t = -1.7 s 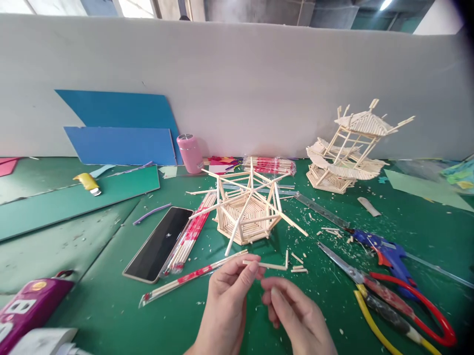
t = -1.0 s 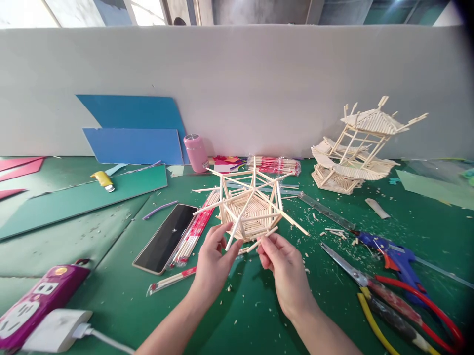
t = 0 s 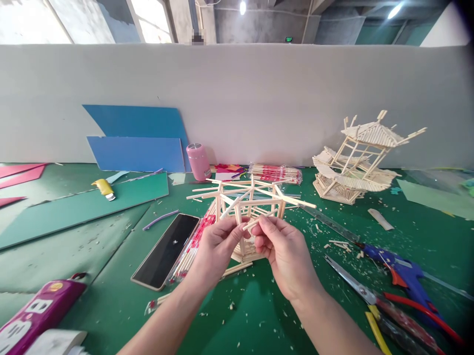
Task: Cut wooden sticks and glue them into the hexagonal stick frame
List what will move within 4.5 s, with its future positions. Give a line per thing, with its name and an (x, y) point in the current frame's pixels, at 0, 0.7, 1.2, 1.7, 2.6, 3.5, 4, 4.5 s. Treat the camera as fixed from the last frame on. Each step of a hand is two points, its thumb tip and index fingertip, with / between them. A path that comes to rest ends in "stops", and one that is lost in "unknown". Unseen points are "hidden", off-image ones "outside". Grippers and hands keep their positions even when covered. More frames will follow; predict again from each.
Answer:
left hand: (249, 225)/(254, 219) (247, 225)/(255, 216) (248, 224)/(255, 217) (245, 223)/(254, 220) (245, 229)/(252, 228) (245, 228)/(252, 233) stops
right hand: (261, 216)/(257, 227) (255, 214)/(254, 219) (255, 211)/(252, 217) (255, 212)/(250, 219) (253, 216)/(253, 222) stops

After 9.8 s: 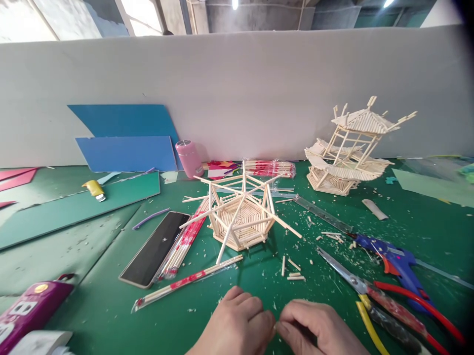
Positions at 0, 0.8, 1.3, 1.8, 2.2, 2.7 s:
short wooden stick: (275, 326) (272, 302) (262, 279) (262, 280) (258, 280) (258, 283)
red and yellow handled scissors: (368, 291) (368, 291) (345, 304) (328, 312) (319, 318) (309, 318)
left hand: (271, 319)/(266, 334) (275, 304)/(278, 328) (266, 281)/(273, 293) (266, 279)/(276, 291) (260, 280)/(267, 303) (260, 284)/(270, 301)

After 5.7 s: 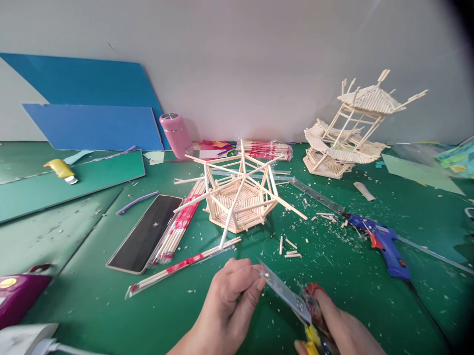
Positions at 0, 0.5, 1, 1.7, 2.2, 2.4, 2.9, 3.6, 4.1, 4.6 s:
short wooden stick: (265, 276) (266, 280) (273, 288) (268, 272) (267, 270) (266, 270) (279, 268) (254, 225) (244, 211) (237, 207)
red and yellow handled scissors: hidden hidden (315, 314) (320, 300) (331, 281) (336, 280) (353, 274) stops
hexagonal stick frame: (240, 195) (240, 195) (240, 195) (240, 195) (240, 195) (240, 195) (240, 195) (240, 198) (236, 198) (230, 195)
left hand: (261, 280)/(268, 297) (265, 283)/(266, 310) (277, 292)/(290, 314) (272, 273)/(280, 289) (277, 283)/(278, 303) (269, 273)/(276, 286) (283, 267)/(280, 299) (239, 224)/(244, 226) (237, 213)/(243, 215) (227, 211)/(235, 206)

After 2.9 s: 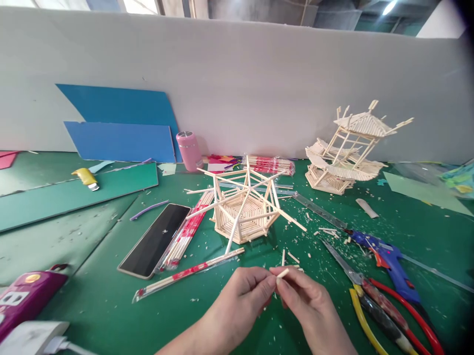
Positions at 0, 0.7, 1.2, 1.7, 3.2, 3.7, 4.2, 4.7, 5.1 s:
short wooden stick: (280, 276) (258, 234) (249, 219) (243, 215) stops
hexagonal stick frame: (245, 208) (245, 208) (242, 208) (237, 204) (234, 208) stops
left hand: (284, 275)/(280, 307) (243, 233)/(247, 236) (242, 221)/(248, 224) (233, 219)/(241, 215) (235, 219)/(243, 219) (235, 220)/(235, 231) (234, 221)/(237, 229) (233, 221)/(234, 231) (235, 221)/(241, 224)
right hand: (276, 280)/(270, 279) (260, 231)/(258, 233) (252, 214)/(248, 224) (247, 211)/(243, 222) (246, 210)/(244, 218) (248, 208)/(244, 219) (247, 209)/(244, 220) (246, 210)/(243, 221) (248, 209)/(244, 217)

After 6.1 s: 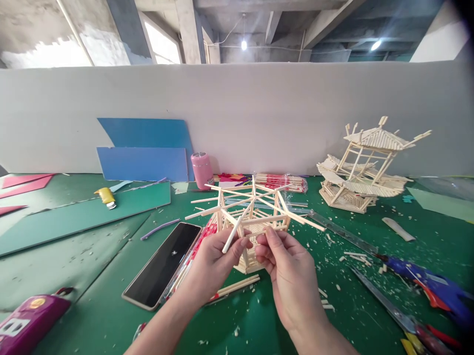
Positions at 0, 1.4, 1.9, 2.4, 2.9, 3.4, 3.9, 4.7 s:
left hand: (251, 240)/(254, 254) (249, 242)/(257, 237) (248, 243)/(257, 238) (249, 243)/(254, 248) (247, 239)/(250, 251) (248, 241)/(245, 259) (249, 239)/(250, 256) (251, 243)/(259, 240)

